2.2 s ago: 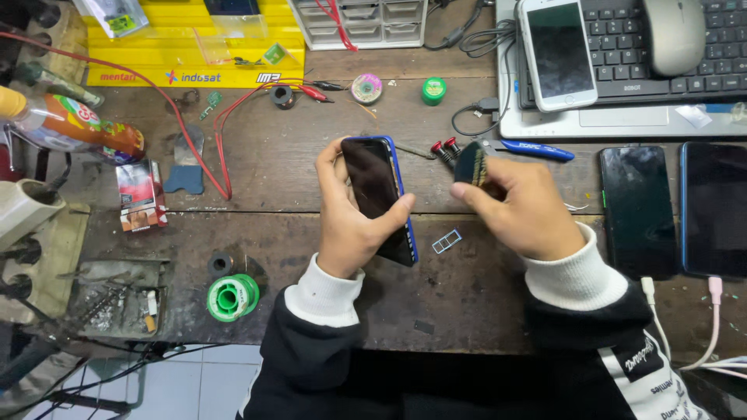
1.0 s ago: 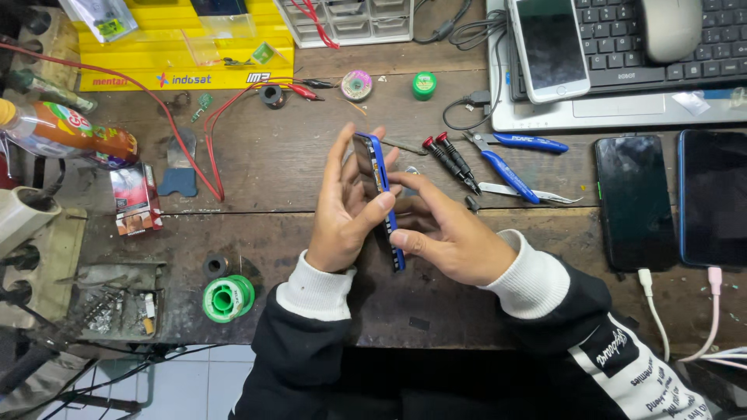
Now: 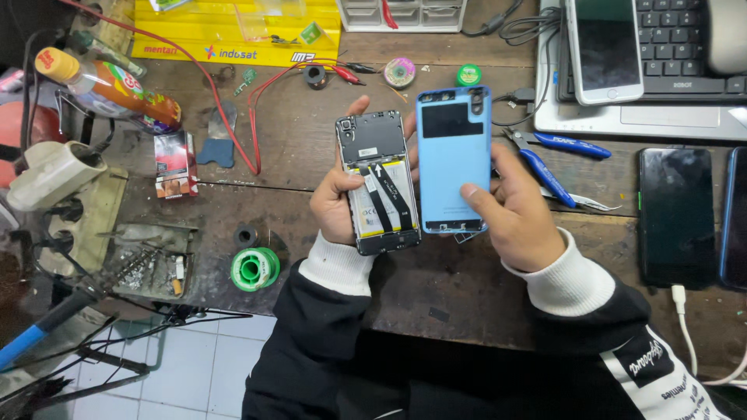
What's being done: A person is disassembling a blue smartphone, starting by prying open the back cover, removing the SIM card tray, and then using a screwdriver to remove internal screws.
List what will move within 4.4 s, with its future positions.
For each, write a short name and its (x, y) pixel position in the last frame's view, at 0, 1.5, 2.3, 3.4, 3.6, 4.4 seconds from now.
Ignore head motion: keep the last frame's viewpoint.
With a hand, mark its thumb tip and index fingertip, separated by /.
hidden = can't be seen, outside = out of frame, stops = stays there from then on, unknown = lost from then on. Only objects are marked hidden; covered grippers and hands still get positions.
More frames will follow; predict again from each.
smartphone body with black screen and exposed battery: (378, 183) (325, 147) (342, 154) (415, 180) (428, 172) (441, 172)
blue phone back cover: (454, 161) (395, 238) stops
left hand: (365, 178)/(363, 99) (295, 147)/(300, 81) (310, 151)/(326, 83) (374, 196)/(398, 101) (320, 202)/(292, 129) (183, 397)/(184, 386)
right hand: (465, 188)/(463, 151) (548, 175)/(549, 152) (512, 179)/(518, 166) (447, 226)/(440, 197) (456, 222)/(449, 194) (466, 215)/(462, 186)

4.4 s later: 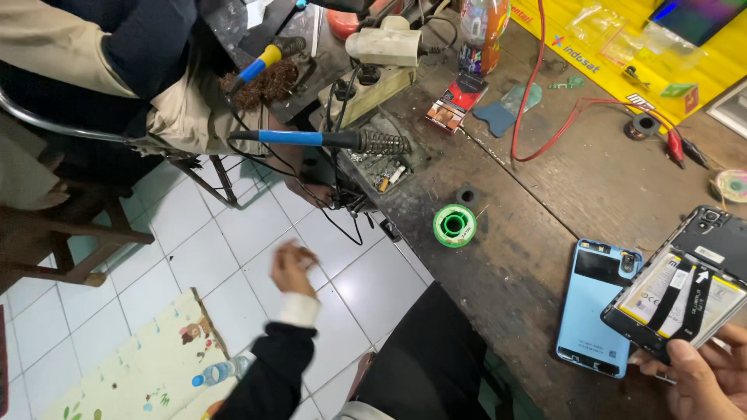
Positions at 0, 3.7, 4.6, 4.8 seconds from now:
smartphone body with black screen and exposed battery: (684, 286) (688, 260) outside (722, 300)
blue-handled screwdriver: hidden hidden (693, 170) (685, 184)
left hand: (289, 248)/(295, 241) (129, 224)/(132, 207) (720, 171)/(732, 165) (716, 183)/(740, 175)
right hand: (677, 344)/(693, 315) (670, 324)/(663, 292) outside (695, 351)/(671, 322)

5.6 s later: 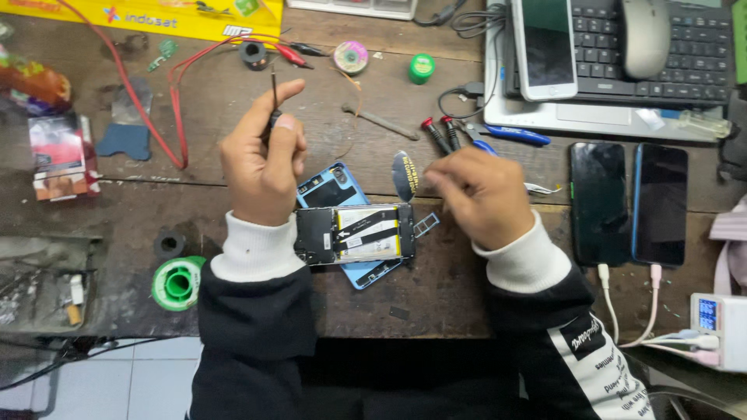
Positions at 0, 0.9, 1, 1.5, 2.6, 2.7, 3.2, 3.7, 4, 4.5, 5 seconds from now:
blue-handled screwdriver: (274, 114) (345, 154) (371, 170) (379, 176) (344, 158) (347, 157) (247, 138) (273, 138) (282, 140) (346, 154) (361, 162)
black precision screwdriver with red cap: (439, 138) (429, 174) (429, 181) (402, 160) (363, 170) (365, 169) (464, 129) (466, 144) (461, 139) (455, 139) (455, 139)
black precision screwdriver with red cap: (453, 134) (474, 129) (460, 135) (466, 148) (435, 137) stops
left hand: (291, 119)/(304, 86) (380, 157)/(381, 131) (417, 189)/(413, 139) (409, 177)/(419, 172) (384, 148)/(385, 159) (389, 149)/(388, 160) (289, 107)/(301, 117) (316, 115)/(322, 119) (328, 120)/(331, 123) (380, 154)/(389, 158) (271, 117)/(286, 113)
right hand: (432, 170)/(433, 172) (472, 141)/(468, 135) (459, 151)/(453, 141) (466, 158)/(456, 143) (442, 146)/(452, 128) (426, 160)/(432, 135) (488, 131)/(485, 127) (491, 127)/(481, 126) (482, 127)/(483, 104) (381, 207)/(406, 149) (400, 188)/(393, 173)

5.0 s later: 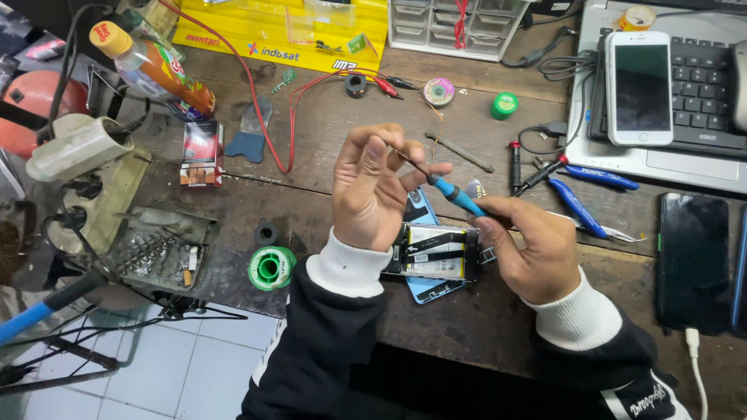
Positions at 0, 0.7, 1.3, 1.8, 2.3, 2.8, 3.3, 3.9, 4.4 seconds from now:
left hand: (377, 142)/(390, 140) (408, 154)/(422, 145) (417, 163)/(420, 148) (418, 164)/(416, 150) (414, 160)/(416, 154) (421, 161)/(427, 159) (405, 154)/(417, 154) (403, 152)/(415, 153) (408, 155)/(413, 154)
right hand: (477, 215)/(471, 201) (484, 215)/(473, 205) (480, 220)/(465, 215) (479, 220)/(460, 221) (482, 218)/(460, 221) (479, 223)/(462, 226) (473, 222)/(458, 223) (468, 223)/(459, 216) (475, 223)/(463, 219)

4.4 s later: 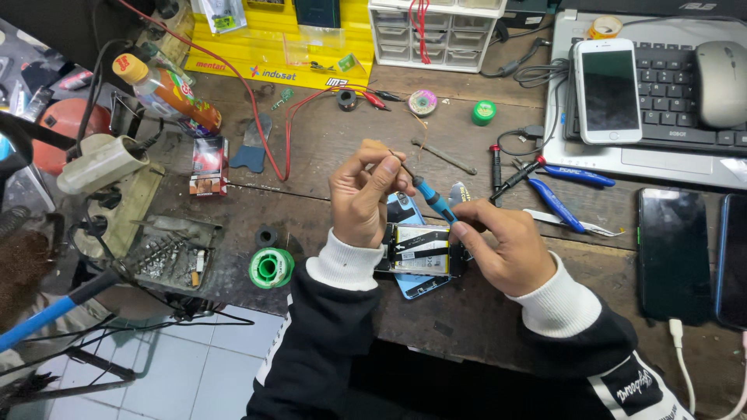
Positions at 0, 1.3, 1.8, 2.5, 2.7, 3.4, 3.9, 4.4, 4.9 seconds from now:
blue-handled screwdriver: (426, 190) (432, 191) (431, 189) (437, 196) (438, 194) (436, 192) (435, 190) (404, 163) (369, 175)
small roll of amber tape: (605, 28) (605, 28) (605, 28) (605, 28) (605, 28) (605, 28) (605, 28) (605, 28) (590, 19)
left hand: (393, 158)/(397, 157) (401, 160)/(403, 155) (401, 163)/(399, 161) (410, 167)/(409, 162) (410, 167)/(414, 159) (408, 163)/(413, 157) (408, 162)/(415, 156) (366, 143)/(374, 141) (362, 139)/(372, 129)
right hand: (458, 219)/(446, 215) (456, 223)/(447, 209) (456, 227)/(453, 207) (466, 218)/(446, 224) (470, 217)/(448, 225) (469, 217)/(449, 222) (469, 217)/(451, 218) (678, 47)/(660, 46) (589, 30)/(629, 6)

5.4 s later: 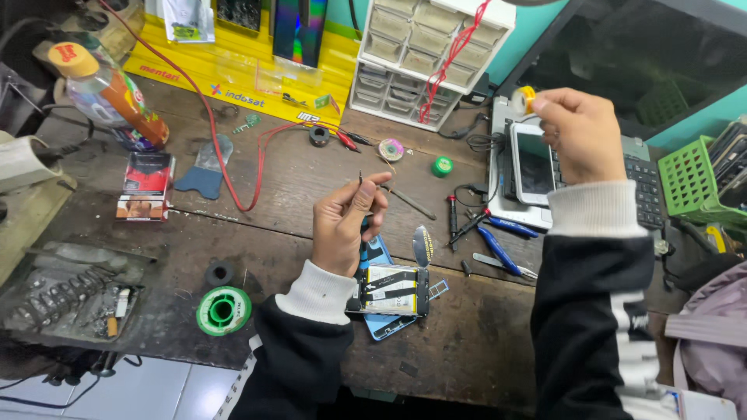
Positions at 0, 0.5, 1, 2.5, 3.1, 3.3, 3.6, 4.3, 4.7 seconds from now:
blue-handled screwdriver: (364, 215) (398, 231) (402, 238) (413, 255) (410, 254) (407, 251) (406, 254) (409, 223) (427, 230)
small roll of amber tape: (524, 100) (442, 240) (443, 238) (443, 237) (443, 249) (440, 252) (450, 246) (460, 247) (460, 236)
left hand: (372, 186)/(390, 192) (430, 229)/(435, 199) (448, 251)/(444, 216) (440, 236)/(436, 237) (434, 235)/(432, 238) (434, 232)/(431, 235) (436, 234)/(433, 238) (423, 222)/(436, 194) (429, 233)/(433, 219)
right hand: (533, 109)/(526, 110) (466, 238)/(456, 239) (456, 240)/(448, 228) (453, 237)/(445, 228) (450, 239)/(441, 228) (450, 244)/(437, 230) (440, 247)/(441, 238) (455, 234)/(453, 236) (459, 237)/(458, 236)

